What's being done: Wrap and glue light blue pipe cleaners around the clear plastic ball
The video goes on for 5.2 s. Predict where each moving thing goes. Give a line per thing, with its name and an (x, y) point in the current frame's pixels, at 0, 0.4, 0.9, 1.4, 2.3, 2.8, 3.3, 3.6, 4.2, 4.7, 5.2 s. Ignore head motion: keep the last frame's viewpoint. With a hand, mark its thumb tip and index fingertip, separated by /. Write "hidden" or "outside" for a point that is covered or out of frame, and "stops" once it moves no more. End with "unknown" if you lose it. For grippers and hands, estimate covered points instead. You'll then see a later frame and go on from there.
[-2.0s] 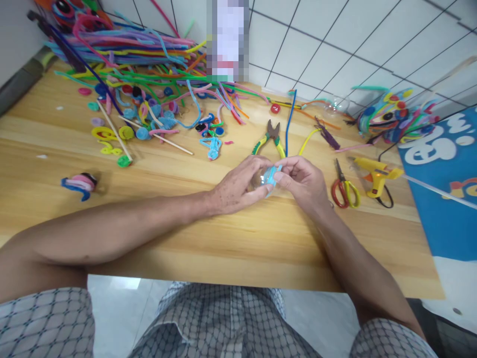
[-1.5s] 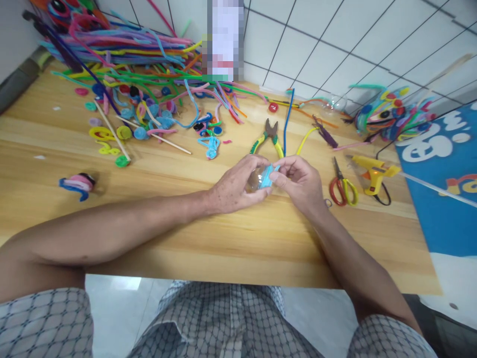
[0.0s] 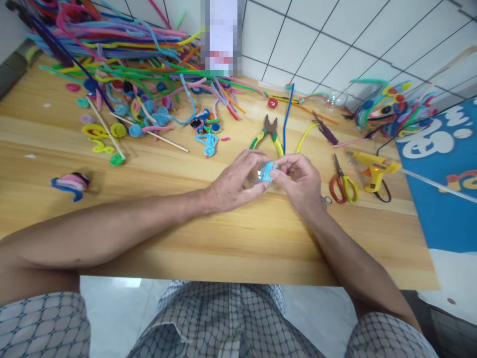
right hand: (266, 170)/(274, 166) (266, 171)/(273, 167) (266, 168)/(274, 166) (266, 169)/(273, 167) (268, 175)/(268, 169) (267, 175)/(267, 169) (270, 177)/(268, 167) (270, 177)/(268, 170) (275, 176)/(267, 168) (272, 190)/(268, 173) (267, 191)/(269, 170)

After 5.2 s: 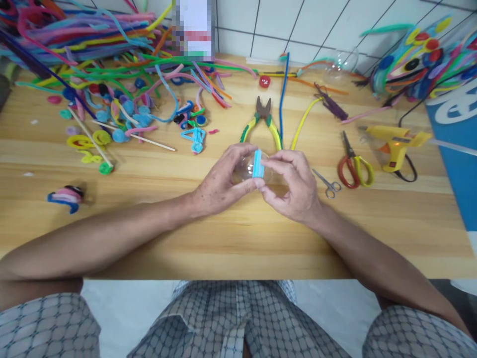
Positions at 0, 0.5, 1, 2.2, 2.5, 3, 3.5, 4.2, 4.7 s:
left hand: (262, 188)/(261, 152) (258, 178)/(265, 153) (260, 181)/(265, 153) (261, 179)/(261, 152) (261, 179)/(261, 152) (264, 180)/(262, 153) (258, 158)/(255, 148) (254, 148)/(251, 148) (261, 161)/(255, 149)
right hand: (262, 184)/(258, 162) (263, 183)/(259, 162) (262, 183)/(258, 164) (263, 183)/(258, 165) (262, 184)/(257, 165) (262, 184)/(257, 164) (267, 183)/(271, 156) (261, 187)/(257, 179) (263, 181)/(269, 163)

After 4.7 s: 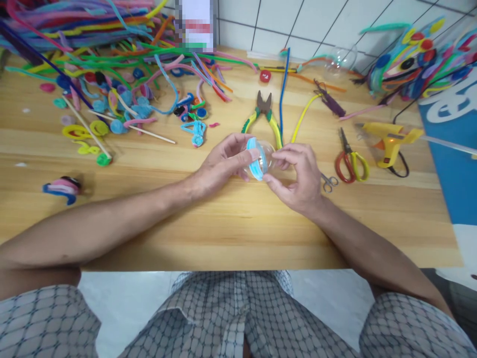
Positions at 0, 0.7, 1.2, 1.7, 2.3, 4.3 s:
yellow hot glue gun: (391, 136) (391, 136) (391, 136) (391, 136) (391, 136) (401, 114)
left hand: (263, 153)/(256, 143) (262, 172)/(261, 147) (263, 173)/(261, 147) (264, 174)/(261, 147) (263, 174)/(261, 148) (261, 170)/(261, 145)
right hand: (263, 175)/(270, 155) (260, 179)/(256, 162) (259, 179)/(257, 160) (260, 179)/(256, 160) (259, 181)/(259, 155) (350, 137)/(364, 135)

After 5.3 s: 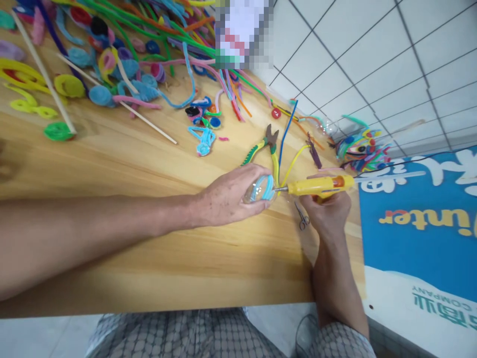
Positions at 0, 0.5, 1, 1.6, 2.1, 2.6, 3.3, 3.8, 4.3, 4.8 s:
yellow hot glue gun: (320, 186) (321, 188) (318, 192) (316, 197) (318, 197) stops

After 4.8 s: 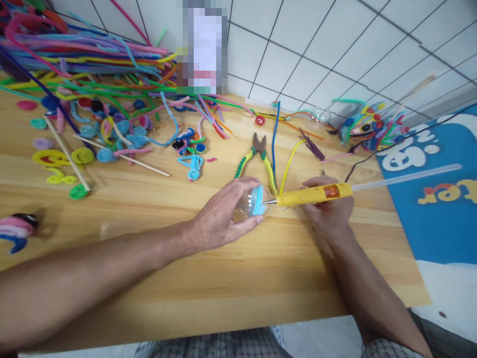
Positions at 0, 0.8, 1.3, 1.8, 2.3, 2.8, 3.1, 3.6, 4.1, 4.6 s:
yellow hot glue gun: (315, 195) (313, 195) (376, 168) (363, 184) stops
small silver scissors: (316, 222) (316, 222) (316, 222) (316, 222) (310, 212) (288, 226) (269, 224) (277, 218) (280, 220) (284, 221)
right hand: (298, 190)/(299, 187) (296, 191)/(298, 188) (348, 171)/(357, 177) (349, 193)/(362, 191) (310, 203)/(308, 208) (291, 201)/(285, 200) (272, 208)/(266, 207) (271, 210)/(261, 206) stops

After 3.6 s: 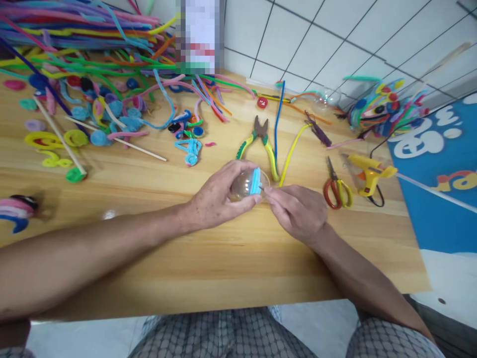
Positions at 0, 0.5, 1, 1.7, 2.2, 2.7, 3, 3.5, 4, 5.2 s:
small silver scissors: (274, 197) (277, 198) (282, 201) (283, 201) (283, 202) (281, 199) (282, 199) (284, 201) (284, 202) (267, 188)

